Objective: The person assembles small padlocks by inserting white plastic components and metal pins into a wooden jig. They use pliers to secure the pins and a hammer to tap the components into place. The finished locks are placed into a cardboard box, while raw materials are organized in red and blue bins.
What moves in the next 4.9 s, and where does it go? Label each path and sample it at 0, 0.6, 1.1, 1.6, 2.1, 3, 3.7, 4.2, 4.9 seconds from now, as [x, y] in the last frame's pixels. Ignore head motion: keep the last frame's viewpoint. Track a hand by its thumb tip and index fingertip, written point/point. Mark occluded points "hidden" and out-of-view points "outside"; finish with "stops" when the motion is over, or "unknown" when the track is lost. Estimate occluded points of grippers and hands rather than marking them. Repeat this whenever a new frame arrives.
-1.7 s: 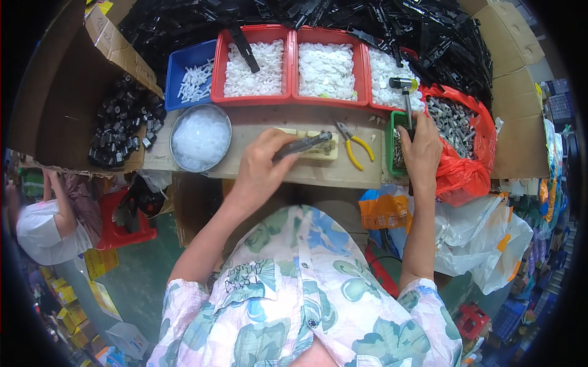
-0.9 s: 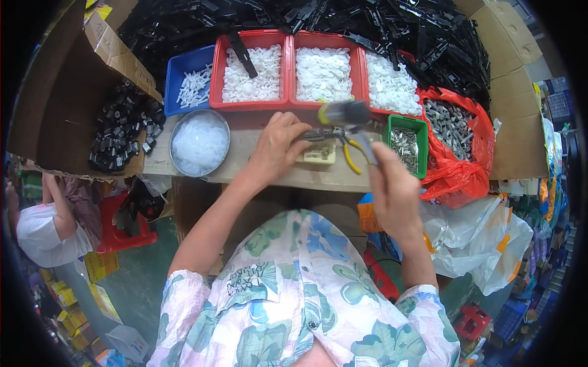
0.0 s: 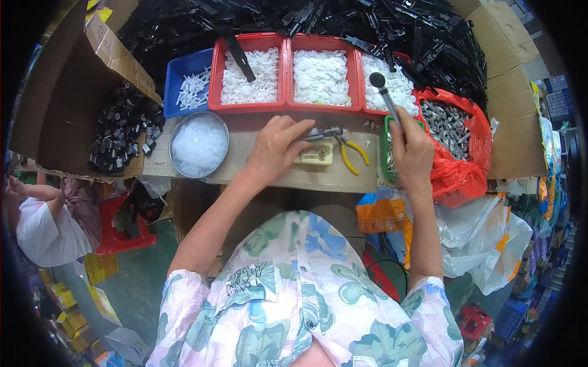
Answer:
assembled black plastic mechanism: [314, 136] [271, 171] hidden hidden hidden hidden hidden hidden hidden
long black plastic housing: [240, 58] [240, 58] [240, 58] [242, 49] [298, 144] [291, 148] hidden hidden hidden
small silver and black cylinder: hidden hidden hidden hidden [153, 141] [148, 142] [274, 152] [277, 145] [274, 145]
left hand: [303, 144]/[308, 129] [253, 186]/[252, 177] [172, 183]/[171, 176] [158, 153]/[152, 138] [154, 147]/[152, 136] [144, 141]/[144, 130] [264, 140]/[278, 145] [270, 137]/[272, 138] [270, 141]/[269, 141]
right hand: [392, 127]/[395, 109] [401, 114]/[407, 98] [292, 97]/[295, 90] [254, 59]/[255, 52] [323, 155]/[323, 149] [314, 157]/[312, 148] [281, 162]/[275, 141] [286, 155]/[282, 140] [280, 154]/[281, 145]

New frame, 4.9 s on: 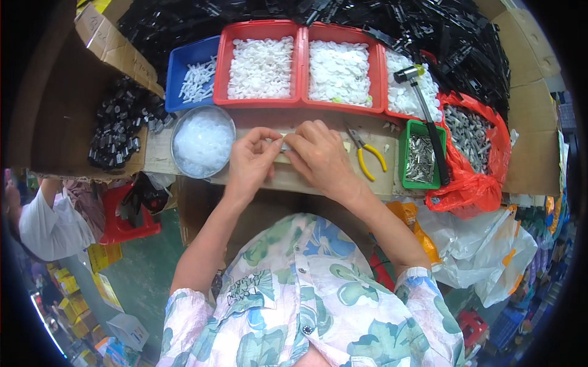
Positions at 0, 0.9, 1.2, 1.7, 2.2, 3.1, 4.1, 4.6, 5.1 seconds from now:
small white plastic gear: hidden hidden hidden [320, 132] [346, 159] [336, 163] [295, 147] [296, 148] hidden
thin metal pin: hidden hidden hidden [412, 161] [354, 163] [338, 160] hidden hidden hidden
left hand: [281, 140]/[280, 140] [259, 90]/[258, 86] [255, 81]/[254, 77] [315, 126]/[315, 127] [342, 152]/[343, 154] [332, 172]/[332, 155] [297, 174]/[299, 153] [296, 167]/[296, 154] [323, 116]/[322, 108]
right hand: [291, 155]/[293, 146] [413, 161]/[416, 158] [414, 160]/[416, 158] [414, 165]/[416, 163] [357, 174]/[365, 172] [341, 165]/[345, 158] [311, 149]/[312, 143] [320, 149]/[322, 141] [414, 167]/[416, 161]

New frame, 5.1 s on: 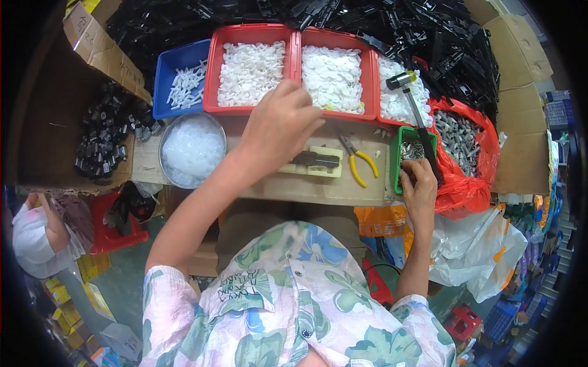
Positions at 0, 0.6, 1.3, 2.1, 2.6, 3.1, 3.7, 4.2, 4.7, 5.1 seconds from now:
small white plastic gear: hidden hidden [361, 119] [357, 150] [348, 152] [348, 155] [300, 158] [293, 157] stops
thin metal pin: hidden hidden [399, 161] [356, 156] [350, 157] hidden hidden hidden hidden hidden
left hand: [315, 124]/[314, 115] [360, 127]/[357, 115] [350, 123]/[351, 116] [347, 154]/[352, 142] [337, 156]/[342, 145] [332, 163]/[341, 152] [286, 183]/[297, 169] [286, 179]/[296, 165] [283, 180]/[295, 163] [288, 179]/[300, 167]
right hand: [404, 172]/[406, 166] [399, 167]/[401, 166] [398, 165]/[402, 162] [355, 167]/[363, 162] [351, 167]/[357, 164] [350, 163]/[358, 154] [308, 160]/[310, 157] [306, 163]/[306, 158] [306, 167]/[302, 157] [384, 157]/[387, 151]

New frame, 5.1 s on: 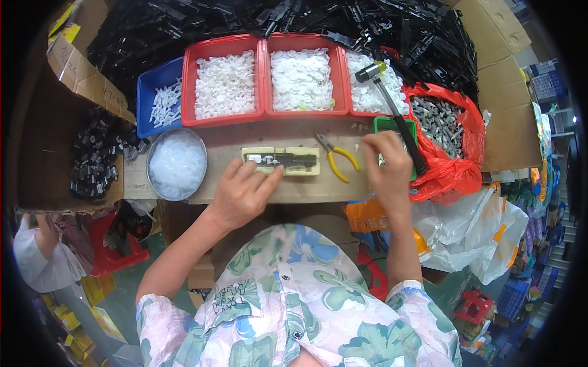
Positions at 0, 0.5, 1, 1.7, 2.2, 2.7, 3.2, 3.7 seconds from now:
small white plastic gear: hidden hidden [372, 111] [358, 145] [352, 160] [325, 155] [299, 159] [281, 164]
thin metal pin: hidden hidden [392, 145] [364, 151] [357, 155] [327, 156] [300, 162] hidden
left hand: [270, 182]/[280, 169] [367, 102]/[371, 99] [369, 113]/[365, 110] [357, 142]/[353, 141] [347, 151]/[352, 151] [316, 153]/[321, 148] [299, 173]/[296, 146] [276, 186]/[279, 171]
right hand: [362, 150]/[364, 143] [384, 154]/[385, 152] [394, 153]/[397, 150] [366, 159]/[372, 154] [358, 157]/[359, 152] [331, 164]/[336, 156] [307, 165]/[310, 160] [289, 161]/[291, 157]

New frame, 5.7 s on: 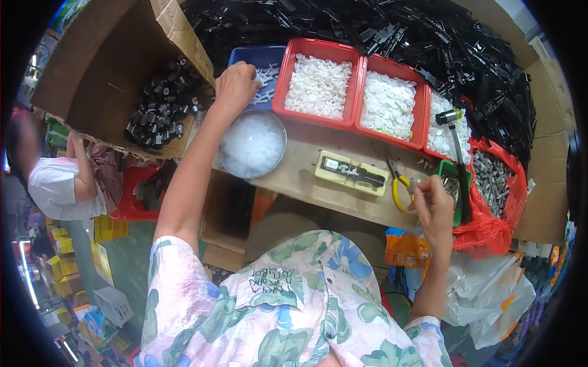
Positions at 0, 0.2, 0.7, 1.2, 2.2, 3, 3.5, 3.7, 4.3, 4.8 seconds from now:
white plastic rod: hidden [258, 76] [258, 86] [244, 124] [333, 168] [350, 175] [352, 181] [353, 173] hidden hidden
gray plastic lever: [413, 186] [404, 188] [402, 187] [403, 188] [355, 179] [371, 189] [371, 191] [376, 181] stops
left hand: [257, 82]/[252, 77] [260, 80]/[256, 75] [256, 92]/[254, 85] [244, 123]/[241, 117] [326, 169]/[328, 165] [340, 185]/[347, 163] [348, 186]/[349, 177] [350, 184]/[353, 167] [351, 179]/[357, 166] [355, 177]/[358, 170]
right hand: [418, 189]/[423, 191] [405, 193]/[410, 193] [401, 193]/[404, 181] [403, 194]/[406, 183] [362, 189]/[362, 176] [380, 189]/[380, 186] [383, 190]/[383, 188] [388, 184]/[389, 184] [379, 179]/[381, 179] [381, 183]/[389, 179]

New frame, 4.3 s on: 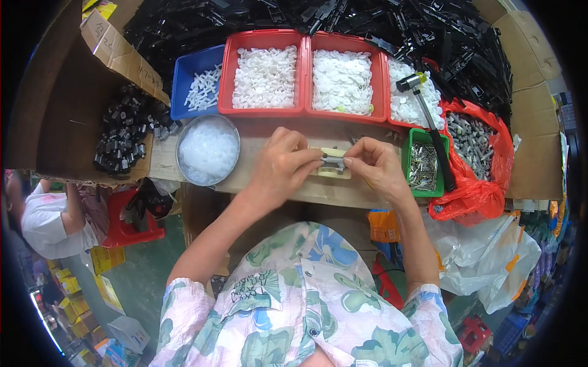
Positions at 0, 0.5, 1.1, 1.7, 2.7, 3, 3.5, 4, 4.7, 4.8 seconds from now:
small mallet with black handle: [427, 114] [427, 114] [427, 114] [427, 114] [427, 114] [427, 114] [430, 114] [408, 138] [377, 183] [397, 188]
long black plastic cover: hidden hidden [442, 86] [367, 147] [312, 159] [311, 157] [322, 159] stops
left hand: [314, 166]/[318, 152] [317, 163]/[319, 155] [309, 162]/[315, 139] [320, 141]/[320, 124] [268, 141]/[268, 131] [274, 148]/[273, 135] [319, 184]/[319, 156] [312, 171]/[316, 155] stops
right hand: [344, 160]/[347, 160] [348, 165]/[356, 159] [455, 93]/[458, 89] [391, 157]/[385, 151] [324, 170]/[325, 150] [322, 169]/[323, 148] [432, 120]/[439, 113] [411, 148]/[413, 141] [374, 192]/[377, 171] [377, 194]/[380, 172]

